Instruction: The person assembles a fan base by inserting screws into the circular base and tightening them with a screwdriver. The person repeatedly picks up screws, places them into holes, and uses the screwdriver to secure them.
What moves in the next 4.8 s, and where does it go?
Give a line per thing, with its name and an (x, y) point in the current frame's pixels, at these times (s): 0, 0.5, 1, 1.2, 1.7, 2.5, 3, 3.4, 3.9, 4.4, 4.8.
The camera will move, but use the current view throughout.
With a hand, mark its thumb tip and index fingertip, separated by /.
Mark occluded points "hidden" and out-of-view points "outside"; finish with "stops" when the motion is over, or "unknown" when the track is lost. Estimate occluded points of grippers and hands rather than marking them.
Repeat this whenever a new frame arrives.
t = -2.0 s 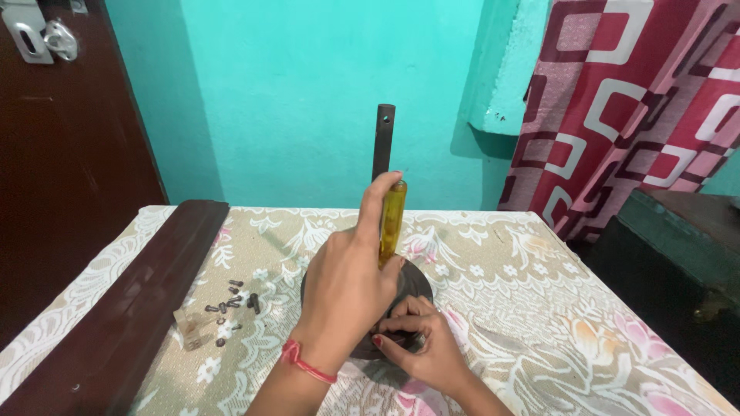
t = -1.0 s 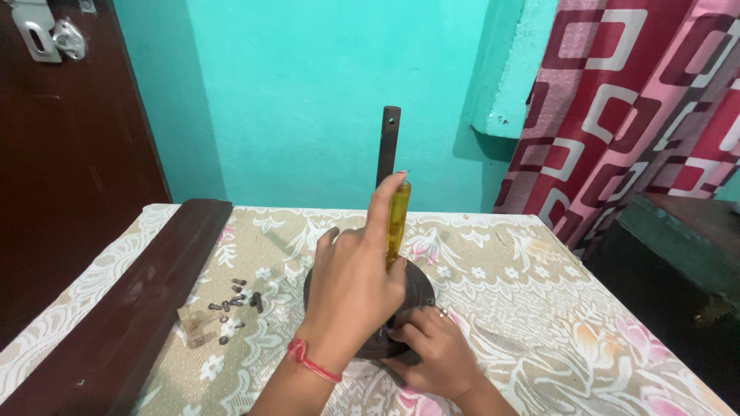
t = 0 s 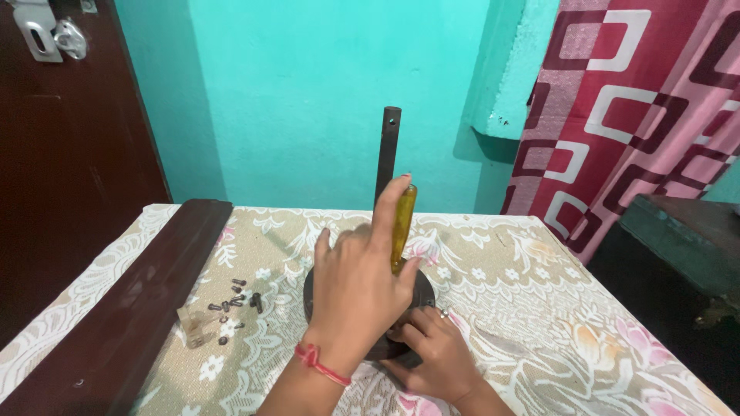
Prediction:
yellow-handled screwdriver: (401, 235) (401, 233) (400, 236) (400, 233) (400, 234) (412, 236) (375, 233) (402, 233) (381, 235) (393, 238) (395, 239)
left hand: (411, 260)/(397, 171) (412, 262)/(399, 169) (413, 266)/(395, 176) (410, 266)/(398, 172) (408, 270)/(403, 175) (413, 269)/(419, 178) (392, 262)/(378, 172) (402, 270)/(405, 175) (393, 267)/(389, 176) (400, 267)/(400, 178) (402, 270)/(411, 183)

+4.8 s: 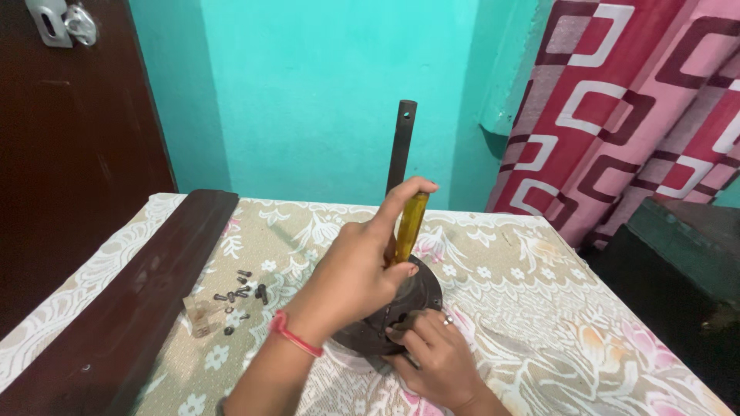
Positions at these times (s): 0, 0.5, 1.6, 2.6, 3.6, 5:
yellow-handled screwdriver: (408, 236) (409, 232) (402, 229) (289, 357) (294, 312) (294, 312)
left hand: (414, 268)/(426, 180) (422, 260)/(416, 175) (412, 267)/(410, 171) (285, 337)/(287, 274) (346, 342)/(324, 285) (380, 365)/(364, 340)
right hand: (392, 358)/(393, 334) (391, 361)/(396, 334) (387, 360)/(392, 331) (390, 342)/(386, 331) (425, 339)/(418, 329) (440, 302)/(440, 292)

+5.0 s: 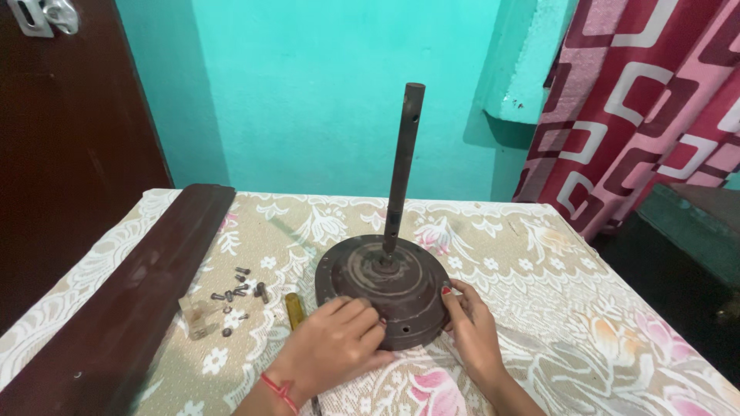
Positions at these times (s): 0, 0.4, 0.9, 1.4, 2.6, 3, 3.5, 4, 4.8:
left hand: (387, 361)/(370, 335) (374, 358)/(386, 298) (373, 353)/(380, 289) (384, 345)/(379, 294) (389, 348)/(375, 284) (398, 347)/(378, 279) (395, 345)/(376, 279) (400, 350)/(381, 278) (374, 332)/(373, 277)
right hand: (448, 294)/(447, 284) (444, 291)/(455, 268) (413, 320)/(406, 296) (352, 294)/(347, 277) (365, 275)/(363, 266) (415, 333)/(413, 325) (413, 343)/(405, 327) (427, 332)/(412, 318) (243, 284)/(231, 279)

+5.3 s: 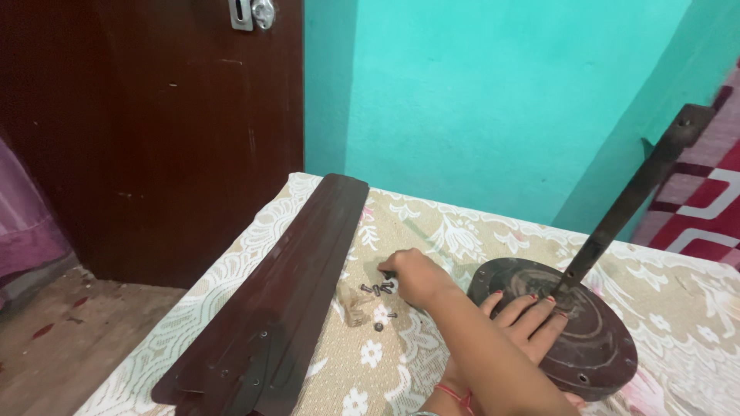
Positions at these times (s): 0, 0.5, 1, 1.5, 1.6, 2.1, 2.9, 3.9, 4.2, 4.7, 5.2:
yellow-handled screwdriver: (461, 320) (461, 320) (461, 320) hidden hidden hidden (466, 278) (652, 259) (653, 258) (640, 266) (633, 259)
small metal screw: (385, 272) (417, 260) (589, 350) (587, 372) (586, 372) (587, 373) (589, 373) hidden hidden hidden hidden
left hand: (570, 391)/(557, 316) (553, 376)/(560, 311) (601, 407)/(587, 315) (597, 408)/(588, 318) (599, 408)/(588, 318) (529, 331)/(540, 294) (495, 298)/(471, 235) (733, 306)/outside outside outside outside
right hand: (406, 282)/(379, 268) (426, 258)/(417, 253) (598, 337)/(585, 334) (592, 361)/(586, 355) (593, 361)/(586, 356) (595, 367)/(584, 358) (598, 386)/(588, 372) (604, 390)/(600, 376) (607, 390)/(596, 372) (609, 390)/(596, 372) (602, 393)/(590, 371)

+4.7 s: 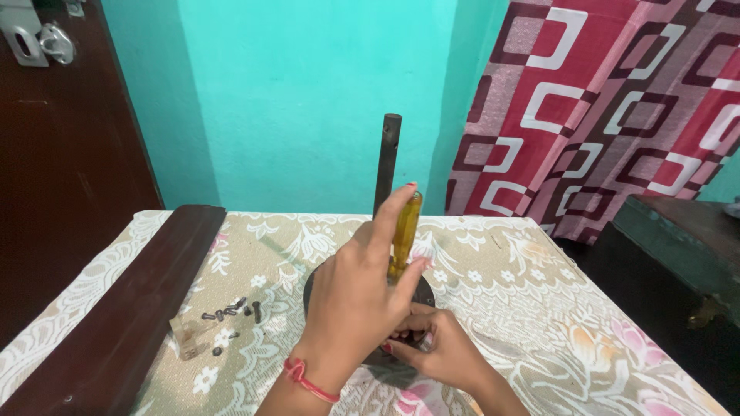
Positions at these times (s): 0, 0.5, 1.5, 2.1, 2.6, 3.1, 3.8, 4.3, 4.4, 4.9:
yellow-handled screwdriver: (404, 239) (403, 234) (401, 235) (407, 234) (413, 247) (469, 229) (482, 222) (433, 215) (406, 224) (392, 232)
left hand: (418, 261)/(407, 180) (411, 254)/(408, 179) (420, 266)/(399, 180) (419, 269)/(404, 180) (422, 291)/(421, 270) (414, 298)/(408, 298) (396, 300)/(393, 297) (416, 260)/(401, 236) (420, 245)/(388, 203) (420, 243)/(392, 168)
right hand: (391, 349)/(383, 337) (390, 353)/(383, 337) (392, 351)/(386, 338) (391, 348)/(386, 338) (391, 348)/(389, 337) (471, 245)/(489, 225) (497, 254)/(498, 237) (437, 258)/(437, 240) (415, 278)/(417, 253) (390, 350)/(388, 328)

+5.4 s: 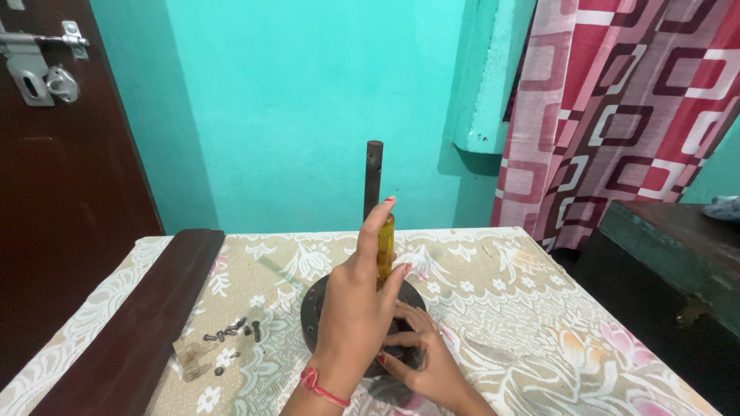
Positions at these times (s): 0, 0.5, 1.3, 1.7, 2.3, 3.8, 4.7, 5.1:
yellow-handled screwdriver: (385, 254) (386, 257) (390, 249) (393, 252) (400, 250) (392, 249) (396, 257) (392, 252)
left hand: (406, 267)/(383, 198) (401, 272)/(388, 201) (397, 284)/(382, 203) (398, 288)/(383, 205) (400, 287)/(398, 203) (397, 279)/(382, 200) (403, 288)/(392, 207) (397, 278)/(391, 204)

